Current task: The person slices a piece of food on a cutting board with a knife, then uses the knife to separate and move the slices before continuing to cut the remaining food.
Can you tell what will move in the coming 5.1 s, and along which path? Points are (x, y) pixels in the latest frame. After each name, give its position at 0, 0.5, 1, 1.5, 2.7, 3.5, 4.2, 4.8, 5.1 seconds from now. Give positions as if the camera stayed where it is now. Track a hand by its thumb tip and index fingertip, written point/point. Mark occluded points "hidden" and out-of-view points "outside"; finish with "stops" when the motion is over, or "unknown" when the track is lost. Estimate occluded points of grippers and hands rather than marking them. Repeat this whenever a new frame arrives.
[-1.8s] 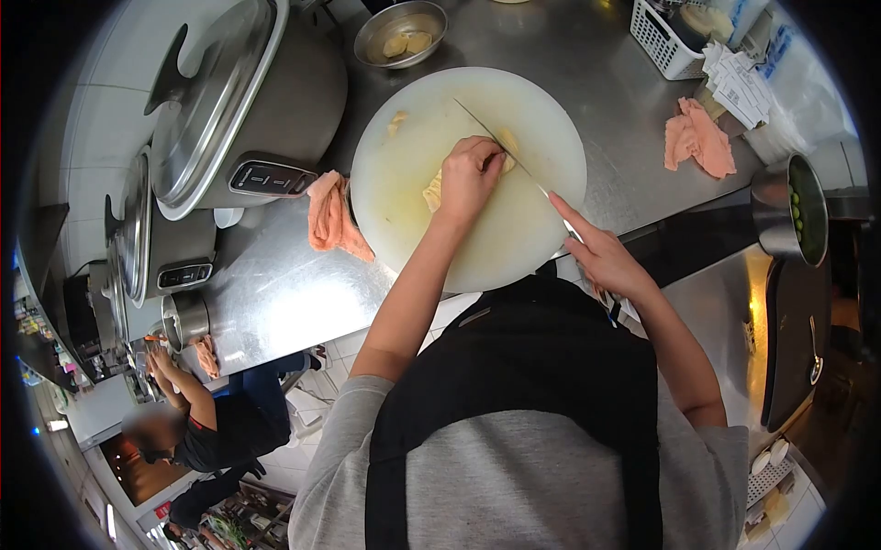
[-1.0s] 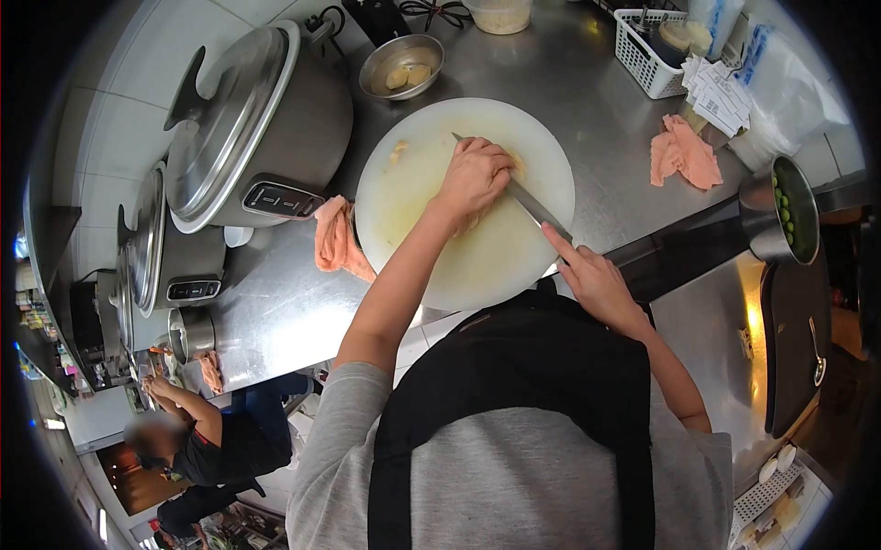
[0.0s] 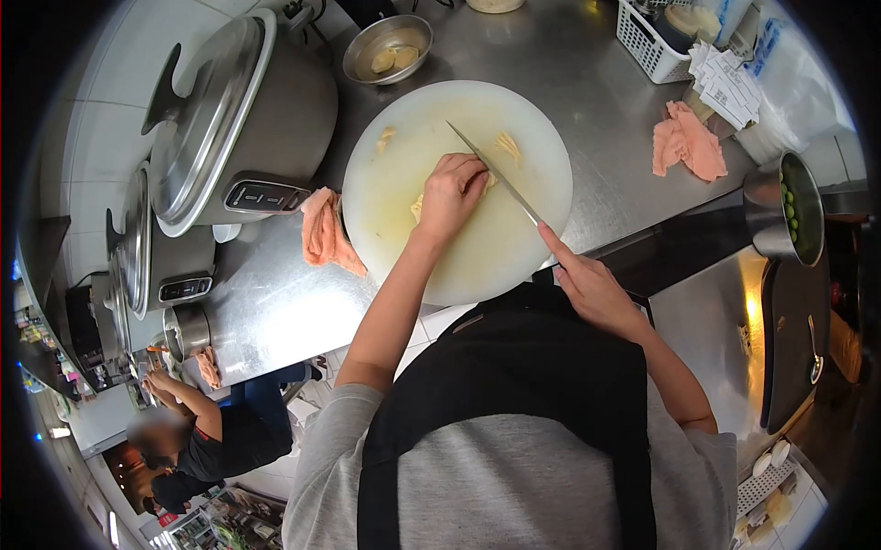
steel kitchen knife: (520, 201) (515, 195) (505, 189) (498, 176) (510, 189) (508, 191) (508, 192) (505, 187) (500, 184)
right hand: (557, 270)/(545, 222) (558, 265)/(542, 216) (548, 257)/(534, 206) (531, 231)/(516, 187) (550, 251)/(534, 205) (546, 251)/(530, 203) (547, 255)/(531, 208) (541, 249)/(527, 203) (535, 240)/(519, 195)

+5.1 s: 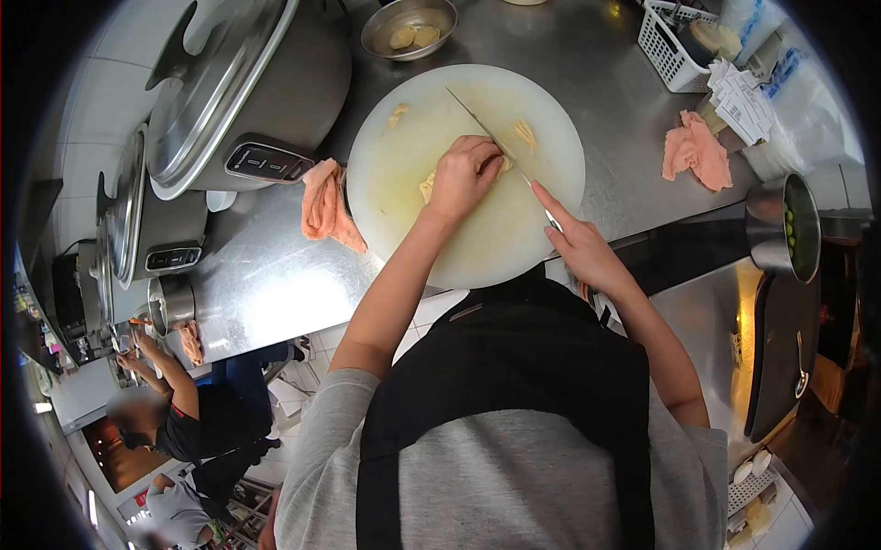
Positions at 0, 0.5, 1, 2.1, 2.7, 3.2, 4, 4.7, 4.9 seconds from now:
left hand: (498, 162)/(497, 154) (498, 162)/(498, 153) (497, 160)/(497, 153) (498, 162)/(496, 155) (497, 162)/(497, 154) (498, 161)/(497, 155) (498, 162)/(496, 154) (492, 157)/(505, 149) (502, 153)/(515, 147)
right hand: (548, 228)/(536, 182) (553, 244)/(542, 197) (556, 226)/(540, 179) (544, 220)/(531, 175) (546, 225)/(533, 180) (550, 236)/(537, 188) (544, 222)/(529, 174) (559, 237)/(552, 190) (557, 238)/(550, 191)

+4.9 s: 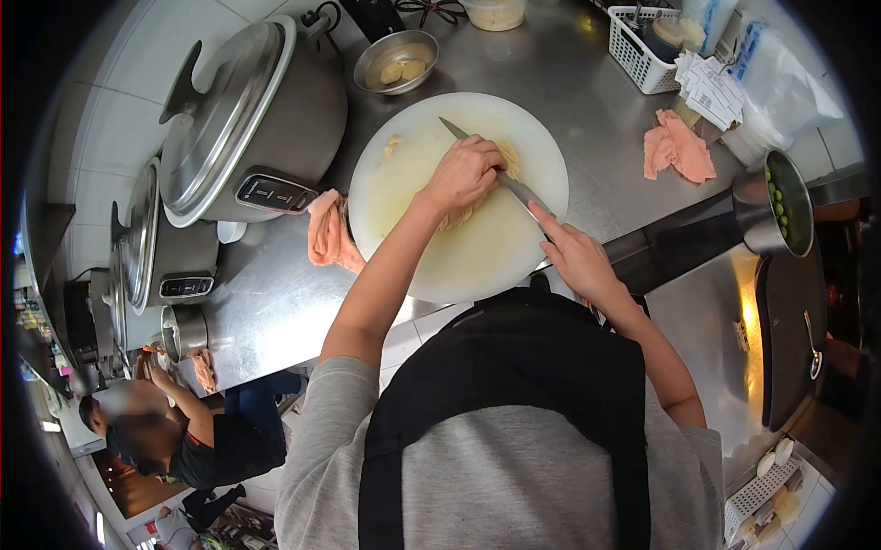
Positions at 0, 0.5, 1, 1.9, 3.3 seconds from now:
steel kitchen knife: (518, 188) (511, 189) (517, 175) (513, 194) (498, 179)
bunch of thin ginger strips: (500, 168) (497, 153) (508, 151) stops
left hand: (487, 172)/(499, 165) (477, 153)/(488, 150) (483, 182)/(483, 174) stops
right hand: (545, 246)/(534, 201) (546, 247)/(533, 205) (551, 242)/(540, 195) (547, 253)/(536, 208) (532, 229)/(519, 190)

